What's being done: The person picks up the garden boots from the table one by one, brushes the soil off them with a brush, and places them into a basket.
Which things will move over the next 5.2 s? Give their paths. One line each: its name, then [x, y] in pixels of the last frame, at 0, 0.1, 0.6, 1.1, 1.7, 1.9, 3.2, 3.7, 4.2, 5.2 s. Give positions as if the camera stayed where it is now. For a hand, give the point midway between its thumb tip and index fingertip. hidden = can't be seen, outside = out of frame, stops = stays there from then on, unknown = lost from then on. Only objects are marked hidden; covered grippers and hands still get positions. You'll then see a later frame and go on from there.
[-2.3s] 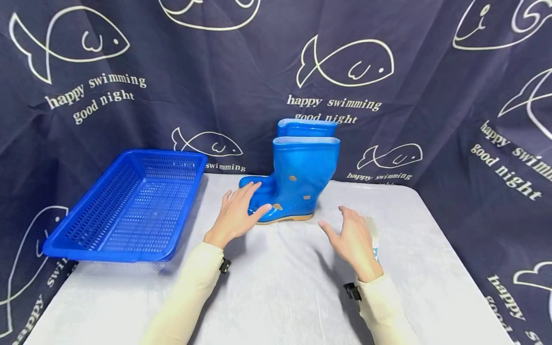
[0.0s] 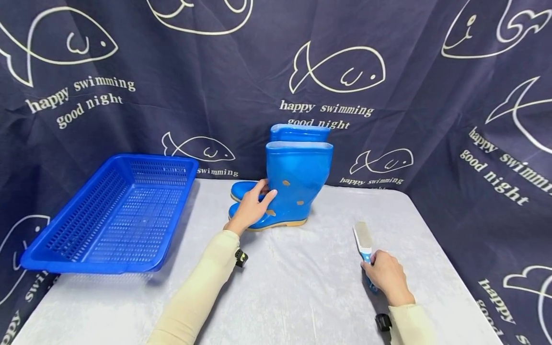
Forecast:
blue rubber boot: [291, 194] [290, 194] [291, 194] [292, 193] [294, 188] [292, 190] [288, 216] [290, 227] [291, 236] [291, 232]
white brush with blue handle: [366, 250] [365, 250] [367, 253] [368, 251] [365, 246] [363, 245] [368, 227] [367, 222] [337, 212] [315, 217]
left hand: [279, 186] [278, 185] [279, 184] [282, 184] [282, 181] [280, 183] [279, 206] [281, 215] [284, 225] [283, 216]
right hand: [374, 266] [373, 266] [375, 268] [375, 267] [371, 262] [369, 260] [374, 240] [374, 231] [351, 218] [331, 219]

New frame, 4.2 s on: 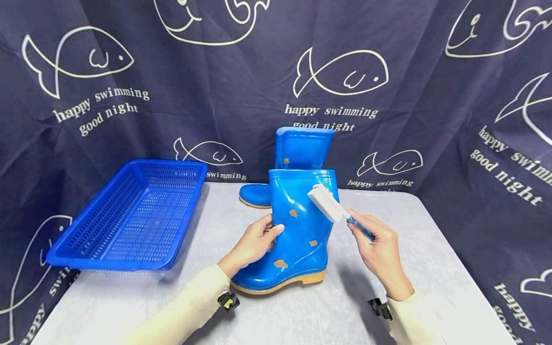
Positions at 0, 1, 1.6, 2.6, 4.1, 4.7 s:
white brush with blue handle: [340, 212] [319, 217] [324, 203] [316, 218] [321, 215] [318, 205]
right hand: [355, 218] [335, 219] [341, 206] [334, 217] [339, 216] [336, 208]

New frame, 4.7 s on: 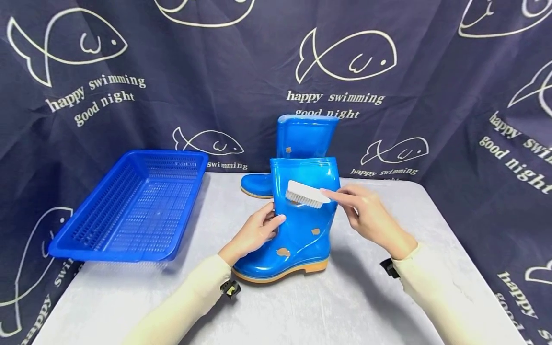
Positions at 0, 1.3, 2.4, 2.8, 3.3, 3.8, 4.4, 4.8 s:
white brush with blue handle: [322, 196] [328, 209] [329, 218] [319, 200] [334, 222] [323, 206] [334, 217] [348, 216]
right hand: [341, 199] [347, 211] [350, 218] [340, 203] [353, 221] [342, 209] [352, 219] [360, 220]

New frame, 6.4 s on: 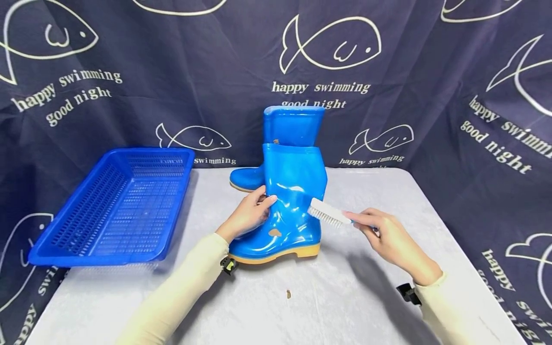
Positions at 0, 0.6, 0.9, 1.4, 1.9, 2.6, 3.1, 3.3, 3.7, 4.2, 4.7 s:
white brush with blue handle: [343, 217] [331, 244] [339, 214] [329, 239] [330, 231] [326, 222] [301, 225] [294, 230] [300, 236] [295, 241] [292, 234]
right hand: [356, 221] [346, 241] [352, 219] [345, 238] [344, 231] [340, 225] [316, 226] [310, 231] [314, 234] [309, 237] [307, 232]

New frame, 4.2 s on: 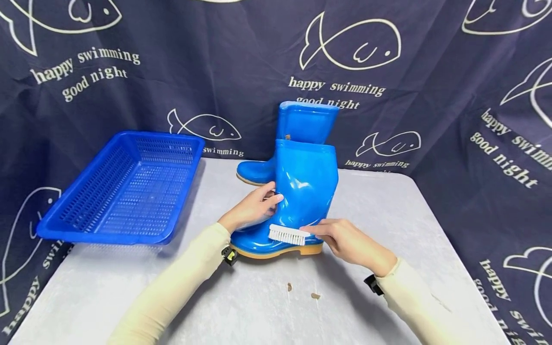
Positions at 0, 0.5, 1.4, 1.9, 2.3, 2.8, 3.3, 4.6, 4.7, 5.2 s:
blue rubber boot: [299, 203] [299, 203] [300, 203] [301, 204] [300, 204] [302, 208] [304, 209] [286, 199] [280, 199] [276, 203]
white brush with blue handle: [303, 236] [301, 229] [316, 242] [324, 233] [341, 230] [357, 234] [375, 240] [371, 242] [369, 244] [363, 242]
left hand: [287, 197] [287, 194] [287, 196] [287, 198] [289, 180] [296, 154] [303, 157] [289, 128] [288, 133] [300, 159]
right hand: [317, 233] [316, 228] [329, 240] [338, 234] [354, 232] [368, 237] [386, 245] [384, 243] [382, 245] [377, 247]

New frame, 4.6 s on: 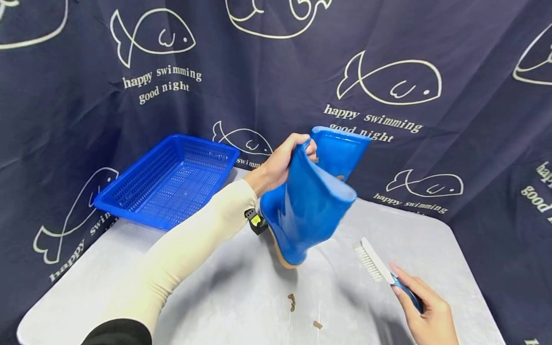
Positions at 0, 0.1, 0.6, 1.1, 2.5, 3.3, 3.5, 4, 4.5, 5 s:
white brush with blue handle: [386, 274] [384, 276] [378, 273] [372, 267] [340, 258] [332, 238] [326, 234] [320, 216] [304, 212] [310, 219]
left hand: [315, 146] [313, 150] [321, 175] [335, 171] [323, 189] [281, 198] [276, 193] [274, 188] stops
right hand: [400, 278] [398, 280] [393, 281] [384, 274] [353, 263] [345, 243] [338, 239] [332, 222] [318, 217] [324, 222]

